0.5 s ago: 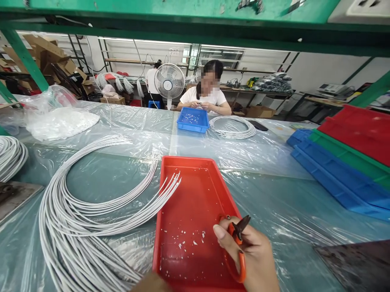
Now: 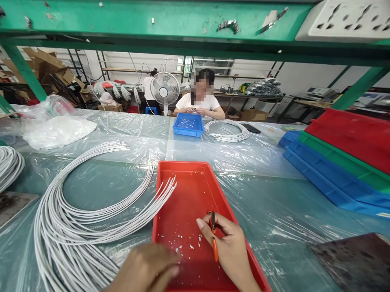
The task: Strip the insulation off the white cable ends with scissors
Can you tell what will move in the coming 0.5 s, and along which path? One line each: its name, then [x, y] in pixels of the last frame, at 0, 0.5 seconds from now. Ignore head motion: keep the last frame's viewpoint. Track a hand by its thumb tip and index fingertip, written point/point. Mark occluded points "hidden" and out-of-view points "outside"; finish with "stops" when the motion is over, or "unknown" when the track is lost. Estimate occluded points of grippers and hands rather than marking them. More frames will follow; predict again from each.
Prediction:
left hand: [171, 248]/[179, 244] [171, 206]/[173, 209]

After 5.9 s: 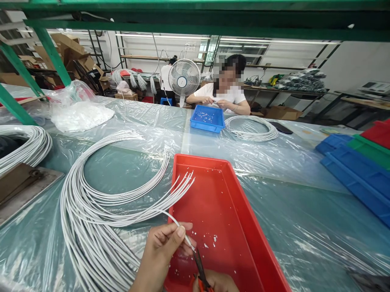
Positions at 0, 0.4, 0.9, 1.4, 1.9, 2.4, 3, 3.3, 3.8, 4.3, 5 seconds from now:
orange-handled scissors: hidden hidden [212, 260] [211, 260] [217, 252] [210, 253] [232, 241] [226, 260] [211, 256] [223, 256] [246, 258]
white cable: [160, 211] [160, 216] [158, 218] [158, 216] [156, 218] [151, 227] [155, 233] [156, 235] [155, 238] [155, 230] [162, 240]
left hand: [187, 224]/[194, 225] [190, 228]/[197, 228] [192, 234]/[198, 233] [192, 233]/[199, 235] [192, 237]/[202, 246] [187, 237]/[191, 239] [194, 234]/[197, 234] [195, 237]/[199, 235] [195, 242]/[199, 236] [191, 232]/[192, 231] [204, 241]/[205, 237]

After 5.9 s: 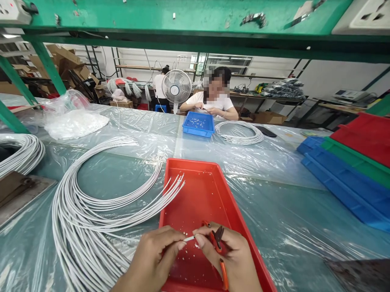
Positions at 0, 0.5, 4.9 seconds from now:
white cable: [146, 238] [143, 241] [144, 216]
left hand: [182, 242]/[192, 249] [183, 245]/[194, 248] [174, 228]/[166, 237]
right hand: [196, 235]/[194, 241] [191, 242]/[192, 245] unknown

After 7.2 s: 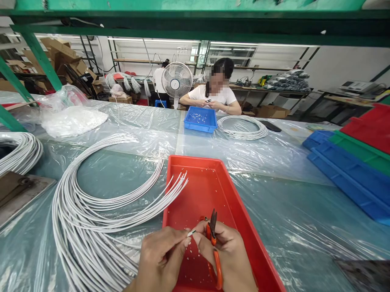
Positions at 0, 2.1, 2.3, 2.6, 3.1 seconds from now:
orange-handled scissors: [214, 243] [227, 242] [227, 240] [230, 237] [230, 239]
white cable: hidden hidden hidden [177, 188] [179, 217]
right hand: [189, 240]/[195, 242] [213, 225]/[211, 233] [212, 222]/[225, 239] [215, 219]/[230, 237] [213, 221]/[217, 234]

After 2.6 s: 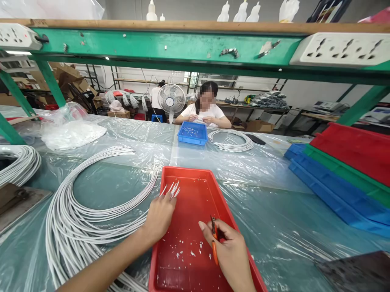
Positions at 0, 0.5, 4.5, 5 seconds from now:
white cable: [169, 197] [171, 223] [155, 214] [155, 214]
left hand: [170, 206]/[177, 206] [175, 220]/[178, 220] [170, 228]/[169, 243] [172, 233]/[174, 246]
right hand: [202, 224]/[215, 240] [199, 224]/[204, 237] unknown

